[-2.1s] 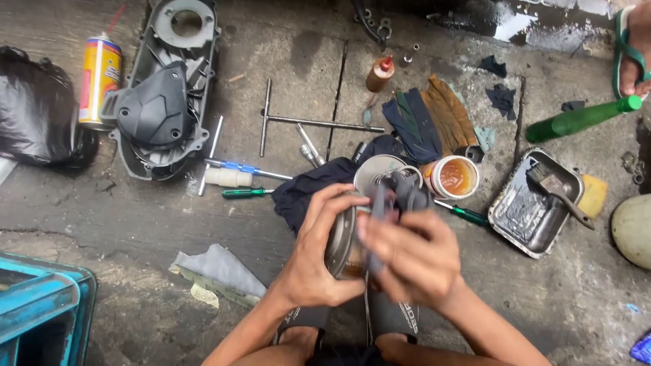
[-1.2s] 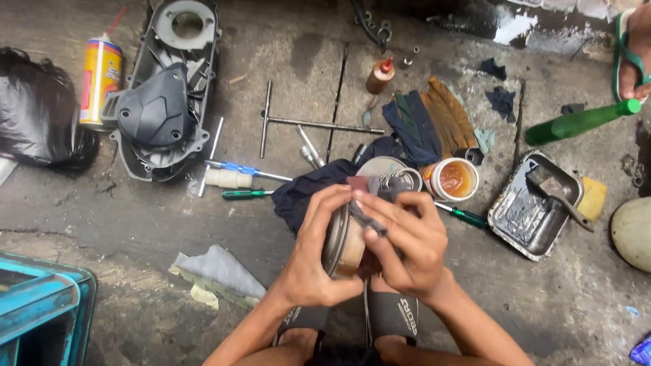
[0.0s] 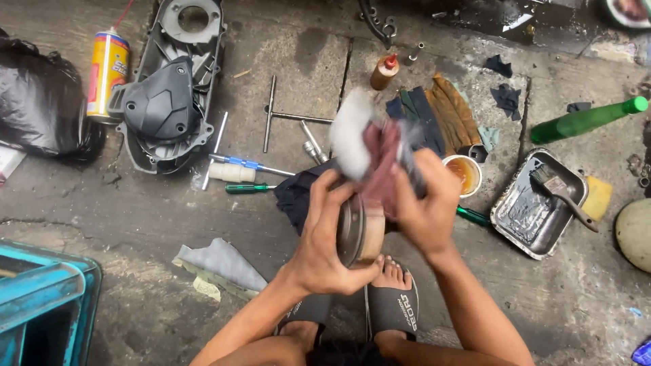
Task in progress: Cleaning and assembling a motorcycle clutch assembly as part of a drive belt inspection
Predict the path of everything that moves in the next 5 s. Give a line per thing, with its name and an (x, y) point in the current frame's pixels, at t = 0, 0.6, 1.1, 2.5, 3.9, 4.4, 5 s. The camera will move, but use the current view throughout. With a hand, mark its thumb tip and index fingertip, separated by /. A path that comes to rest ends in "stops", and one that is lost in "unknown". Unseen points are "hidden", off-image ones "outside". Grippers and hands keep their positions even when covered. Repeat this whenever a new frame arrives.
round metal clutch shoe assembly: (360, 232) (333, 251) (330, 214) (327, 231) (354, 214) (349, 205) (347, 211)
grey and maroon rag: (376, 158) (501, 182) (386, 185) (327, 240) (560, 208) (362, 223) (510, 214)
left hand: (376, 260)/(357, 181) (283, 265)/(347, 201) (294, 236)/(319, 159) (321, 196)/(323, 195) (298, 175)/(364, 164) (327, 190)/(358, 169) (297, 182)/(355, 165)
right hand: (395, 173)/(394, 169) (520, 245)/(505, 249) (394, 234)/(387, 249) (332, 253)/(314, 236) (599, 246)/outside (367, 266)/(356, 241) (594, 203)/(577, 189)

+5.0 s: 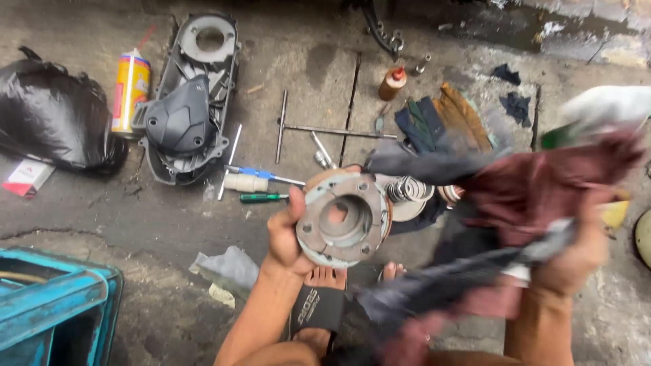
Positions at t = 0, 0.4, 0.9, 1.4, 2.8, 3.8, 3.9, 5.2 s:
round metal clutch shoe assembly: (343, 218) (324, 227) (223, 177) (327, 187) (398, 194) (319, 198) (321, 195) (382, 200)
grey and maroon rag: (509, 219) (329, 220) (316, 220) (318, 209) stops
large coil spring with collar: (409, 189) (409, 189) (409, 189) (409, 189) hidden (422, 193) (439, 192) (522, 231)
left hand: (293, 190)/(351, 172) (295, 193)/(342, 171) (158, 170)/(197, 131) (313, 180)/(333, 146) (402, 230)/(428, 172) (275, 184)/(328, 163) (282, 186)/(326, 157) (386, 230)/(411, 189)
right hand: (595, 207)/(577, 193) (346, 270)/(341, 246) (316, 196)/(321, 192) (420, 224)/(412, 248) (452, 212)/(435, 208) (395, 204)/(415, 181) (414, 201)/(435, 181) (503, 266)/(512, 245)

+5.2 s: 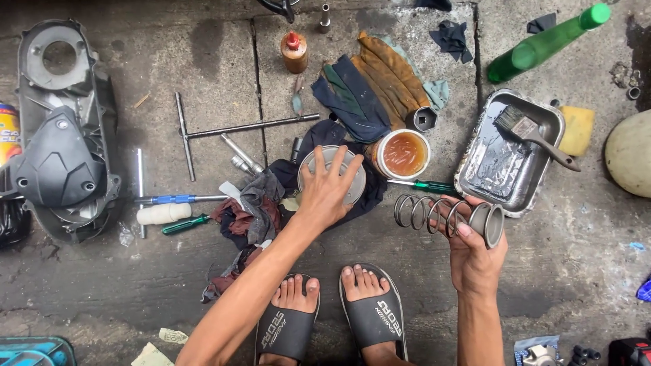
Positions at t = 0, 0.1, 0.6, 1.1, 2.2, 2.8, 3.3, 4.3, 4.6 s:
large coil spring with collar: (449, 218) (447, 217) (445, 217) (442, 217) (443, 219) (443, 219) (444, 220) (420, 222) (416, 216)
left hand: (345, 206)/(359, 157) (344, 206)/(360, 158) (347, 205)/(354, 152) (351, 202)/(333, 145) (354, 199)/(337, 152) (353, 198)/(337, 158) stops
right hand: (463, 228)/(473, 199) (462, 228)/(471, 198) (462, 229)/(468, 196) (460, 228)/(467, 197) (461, 230)/(467, 199) (464, 230)/(469, 201) (466, 231)/(470, 200) (440, 231)/(441, 199) (416, 222)/(431, 197)

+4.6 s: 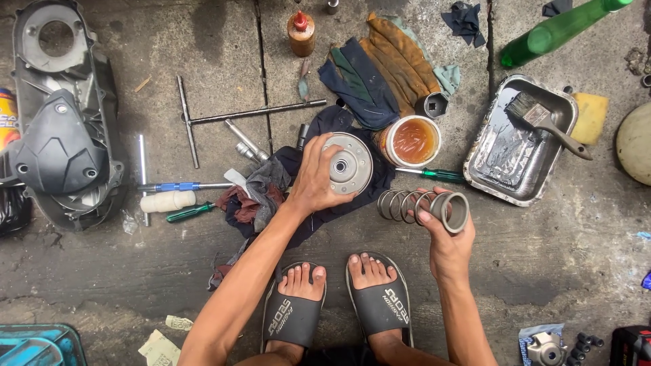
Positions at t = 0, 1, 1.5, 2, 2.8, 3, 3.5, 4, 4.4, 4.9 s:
round metal clutch shoe assembly: (342, 165) (343, 167) (343, 163) (345, 167) (343, 163) (344, 164) (343, 164) (345, 165) (346, 160) (317, 189)
large coil spring with collar: (423, 208) (396, 65) stops
left hand: (355, 192)/(341, 148) (350, 193)/(342, 149) (359, 186)/(330, 130) (325, 159)/(315, 157) (321, 154)/(318, 154) (322, 155)/(319, 155) (321, 156)/(316, 157) (322, 157)/(318, 158) (325, 155)/(319, 154) (325, 192)/(323, 171)
right hand: (423, 216)/(439, 189) (375, 73)/(399, 51) (375, 85)/(403, 54) (370, 172)/(379, 154) (369, 157)/(371, 157) (368, 157)/(371, 158) (367, 159)/(370, 159) (367, 158)/(369, 157) (372, 156)/(371, 153) (320, 206)/(325, 191)

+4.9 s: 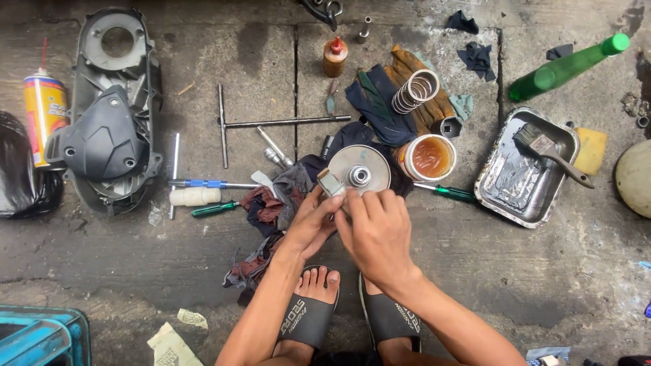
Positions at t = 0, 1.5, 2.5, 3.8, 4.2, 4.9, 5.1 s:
round metal clutch shoe assembly: (332, 195) (297, 202) (369, 167) (362, 176) stops
grey and maroon rag: (271, 213) (271, 213) (271, 213) (271, 213) (257, 216) (296, 204) (302, 194)
large coil spring with collar: (416, 91) (373, 169) hidden (343, 191) (343, 191) hidden hidden
large thin clutch nut: (334, 8) (334, 8) (334, 8) (318, 21) (330, 23) (311, 200) (313, 209)
left hand: (343, 195)/(339, 179) (279, 193)/(297, 177) (385, 198)/(378, 139) (283, 278)/(263, 254) (270, 261)/(262, 243) (268, 204)/(294, 200) (299, 216)/(309, 191)
right hand: (339, 205)/(346, 191) (374, 175)/(372, 146) (428, 171)/(435, 152) (337, 30)/(327, 28) (341, 25)/(356, 20) (341, 211)/(338, 205) (339, 226)/(335, 214)

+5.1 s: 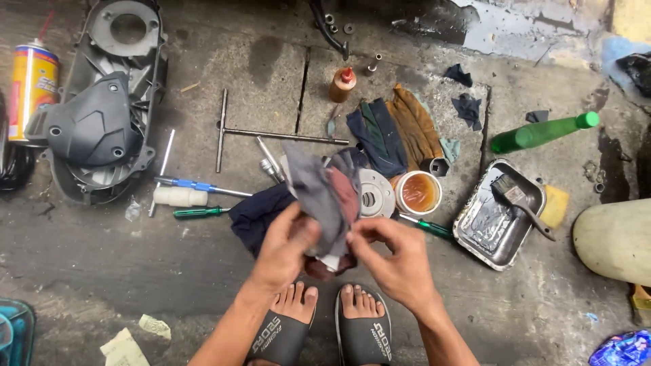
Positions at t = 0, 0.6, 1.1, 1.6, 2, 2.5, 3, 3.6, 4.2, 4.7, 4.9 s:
grey and maroon rag: (325, 206) (317, 232) (335, 253) (340, 238) (326, 225) (333, 246) (337, 244) (357, 237) (343, 231) (343, 234) (348, 241)
large thin clutch nut: (338, 221) (354, 252) (363, 250) (372, 248) (381, 246) hidden hidden hidden hidden hidden hidden
left hand: (315, 227)/(324, 205) (312, 232)/(318, 203) (332, 265)/(346, 237) (340, 246)/(348, 235) (320, 261)/(299, 227) (327, 259)/(322, 242) (337, 248)/(347, 241) (335, 255)/(346, 245) (341, 248)/(345, 247) (337, 254)/(350, 241) (338, 243)/(342, 241)
right hand: (352, 242)/(350, 230) (364, 255)/(360, 249) (369, 260)/(361, 255) (379, 257)/(372, 248) (382, 245)/(380, 231) (371, 254)/(367, 253) (370, 266)/(365, 273) (367, 270)/(364, 260) (369, 259)/(366, 261) (386, 258)/(381, 251) (377, 275)/(377, 267)

